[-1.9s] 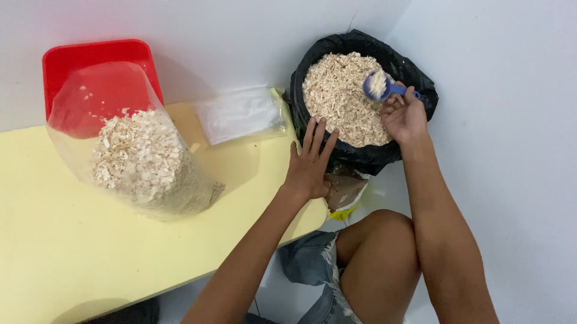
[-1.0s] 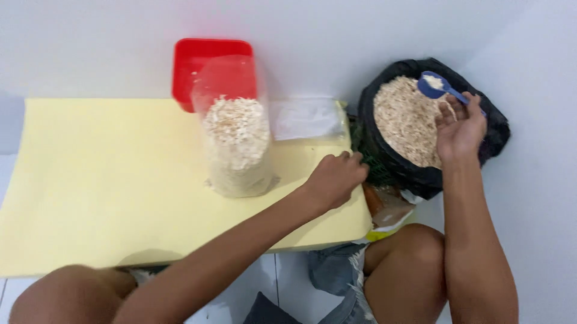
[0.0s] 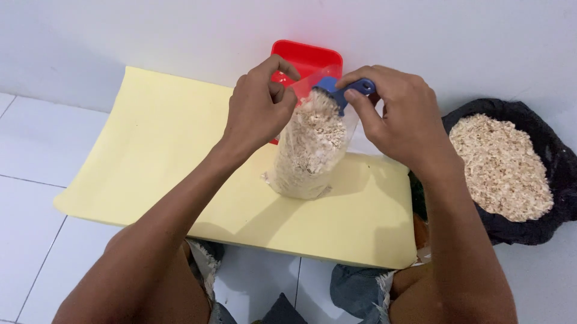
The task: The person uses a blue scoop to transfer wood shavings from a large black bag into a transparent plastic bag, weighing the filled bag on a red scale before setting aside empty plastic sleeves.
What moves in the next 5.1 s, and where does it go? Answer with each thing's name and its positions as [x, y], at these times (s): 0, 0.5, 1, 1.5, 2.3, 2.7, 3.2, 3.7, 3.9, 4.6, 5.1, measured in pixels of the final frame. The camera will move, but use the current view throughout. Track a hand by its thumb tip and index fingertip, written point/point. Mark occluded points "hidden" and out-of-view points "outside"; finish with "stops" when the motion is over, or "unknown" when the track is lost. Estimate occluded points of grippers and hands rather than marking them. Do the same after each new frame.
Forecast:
blue plastic scoop: [335, 92] [324, 108] [329, 110] [467, 51] [499, 147] [490, 160] [501, 157] [485, 154] [498, 151] [518, 99] [372, 70]
clear plastic bag of wood shavings: [311, 140] [306, 145] [305, 144] [300, 133] stops
left hand: [284, 97]/[294, 84] [284, 90]/[295, 75] [286, 89]/[294, 73] [312, 73]/[318, 20] [412, 211]/[460, 175] [410, 215]/[459, 178] [409, 214]/[457, 178] [408, 214]/[456, 177] [408, 214]/[458, 177] [459, 187]/[495, 154] [315, 115]/[297, 99]
right hand: [351, 96]/[342, 88] [346, 102]/[335, 96] [351, 117]/[339, 112] [544, 54]/[534, 55] [512, 146]/[506, 142] [527, 164]/[528, 169] [536, 153]/[530, 155] [522, 163]/[510, 162] [531, 163]/[518, 160] [568, 115]/[551, 106] [426, 61]/[416, 56]

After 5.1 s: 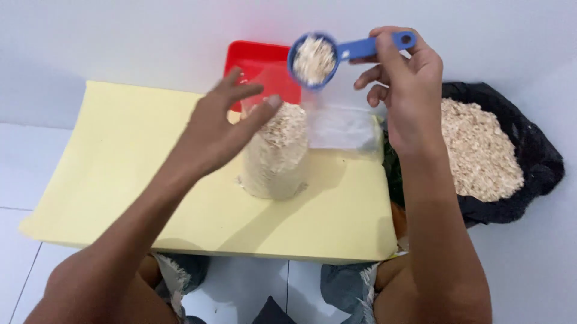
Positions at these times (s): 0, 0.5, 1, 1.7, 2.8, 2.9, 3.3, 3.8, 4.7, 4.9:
blue plastic scoop: [332, 56] [283, 121] [288, 120] [501, 76] [451, 140] [455, 137] [462, 133] [479, 102] [290, 102] [285, 129]
left hand: [276, 108]/[262, 93] [269, 106]/[248, 81] [269, 105]/[250, 80] [379, 172]/[398, 119] [409, 211]/[443, 174] [408, 213]/[442, 175] [407, 213]/[441, 176] [374, 216]/[414, 190] [247, 138]/[237, 90] [248, 130]/[237, 90]
right hand: [384, 41]/[375, 37] [302, 105]/[297, 98] [306, 100]/[302, 97] [556, 70]/[547, 71] [479, 137]/[475, 140] [488, 140]/[477, 141] [495, 136]/[486, 136] [517, 110]/[508, 109] [308, 89]/[302, 84] [308, 95]/[302, 94]

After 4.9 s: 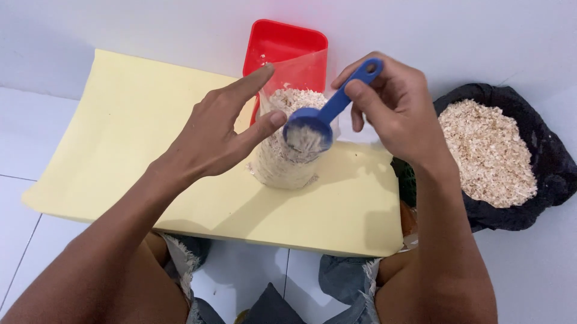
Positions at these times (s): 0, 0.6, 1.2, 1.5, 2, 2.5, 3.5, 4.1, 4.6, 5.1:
blue plastic scoop: [320, 120] [327, 104] [488, 41] [473, 146] [503, 136] [487, 146] [507, 136] [433, 48] [311, 81] [305, 101]
left hand: [282, 119]/[266, 74] [284, 122]/[282, 80] [399, 229]/[436, 164] [458, 237]/[469, 161] [430, 225]/[459, 175] [426, 228]/[455, 177] [417, 222]/[459, 175] [301, 120]/[295, 85] [277, 130]/[268, 78] [276, 124]/[266, 73]
right hand: [349, 84]/[342, 83] [336, 85]/[329, 82] [558, 35]/[565, 23] [494, 123]/[496, 126] [498, 131]/[498, 137] [524, 149]/[508, 148] [549, 144]/[532, 139] [481, 67]/[467, 51] [348, 82]/[342, 69] [335, 106]/[323, 93]

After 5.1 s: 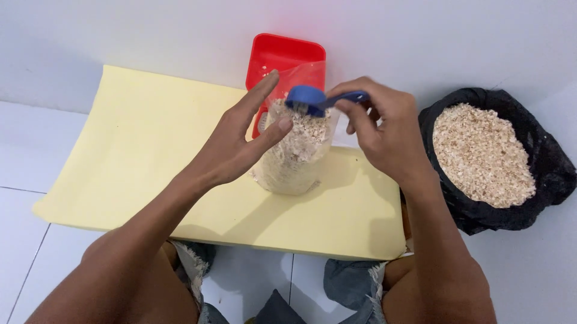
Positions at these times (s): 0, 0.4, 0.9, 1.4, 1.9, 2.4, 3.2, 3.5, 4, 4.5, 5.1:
blue plastic scoop: [317, 101] [318, 121] [392, 69] [492, 145] [460, 151] stops
clear plastic bag of wood shavings: [294, 138] [294, 138] [294, 138] [294, 138] [299, 121] [293, 124] [298, 122] [299, 126] [302, 114] [295, 119] [297, 121]
left hand: [287, 124]/[276, 79] [285, 121]/[274, 78] [283, 133]/[275, 71] [263, 181]/[261, 130] [295, 179]/[285, 122] [290, 178]/[273, 107] [305, 177]/[283, 100] [300, 178]/[282, 100] [303, 168]/[281, 94] [297, 175]/[279, 99] [297, 173]/[281, 107]
right hand: [341, 108]/[330, 96] [342, 108]/[338, 105] [403, 75]/[410, 50] [507, 136]/[504, 133] [287, 185]/[300, 135] [289, 185]/[311, 121] [286, 178]/[312, 120] [291, 180]/[329, 100] [288, 178]/[317, 117] [284, 178]/[309, 119] [289, 176]/[314, 117]

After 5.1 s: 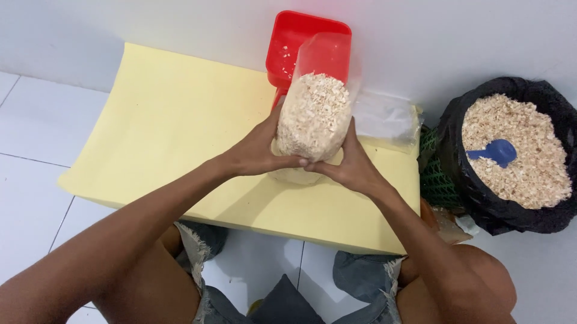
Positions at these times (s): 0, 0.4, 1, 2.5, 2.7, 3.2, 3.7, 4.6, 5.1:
clear plastic bag of wood shavings: [314, 110] [308, 112] [309, 113] outside outside outside outside outside outside
left hand: [311, 167]/[298, 94] [306, 166]/[290, 87] [306, 160]/[288, 90] [324, 26]/outside [323, 32]/outside [312, 47]/outside [310, 52]/outside [318, 54]/outside [324, 39]/outside
right hand: [303, 169]/[332, 107] [303, 174]/[338, 97] [301, 176]/[330, 111] [350, 22]/outside [347, 22]/outside [335, 34]/[342, 0] [331, 45]/[352, 5] [315, 66]/[338, 15] [337, 40]/outside

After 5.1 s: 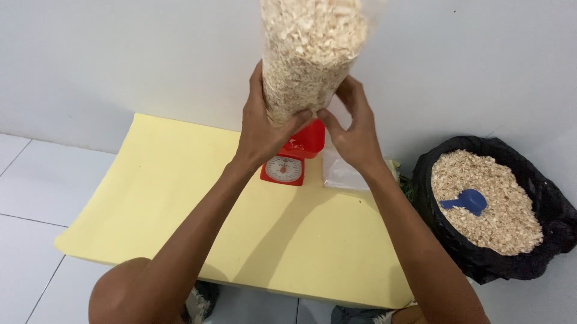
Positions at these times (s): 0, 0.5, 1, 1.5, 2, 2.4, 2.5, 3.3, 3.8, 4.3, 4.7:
blue plastic scoop: [468, 202] [468, 202] [468, 202] [468, 202] [452, 201] [464, 181] [472, 177] [461, 200] [450, 193] [468, 193] [484, 190]
clear plastic bag of wood shavings: [308, 52] [333, 125] [295, 180] [297, 172] stops
left hand: [308, 116]/[269, 57] [305, 202]/[302, 132] [273, 230]/[280, 187] [251, 244]/[244, 231] [380, 256]/[403, 238] [422, 244]/[457, 211] [419, 243]/[456, 210] [413, 245]/[453, 208] [416, 248]/[451, 209] stops
right hand: [319, 116]/[334, 74] [347, 201]/[342, 142] [304, 232]/[304, 182] [354, 209]/[352, 174] [452, 209]/[447, 197] [452, 188]/[458, 180] [460, 182]/[466, 174] [477, 168]/[472, 178] [472, 169]/[470, 176] [506, 184]/[494, 184] [525, 197]/[510, 194]

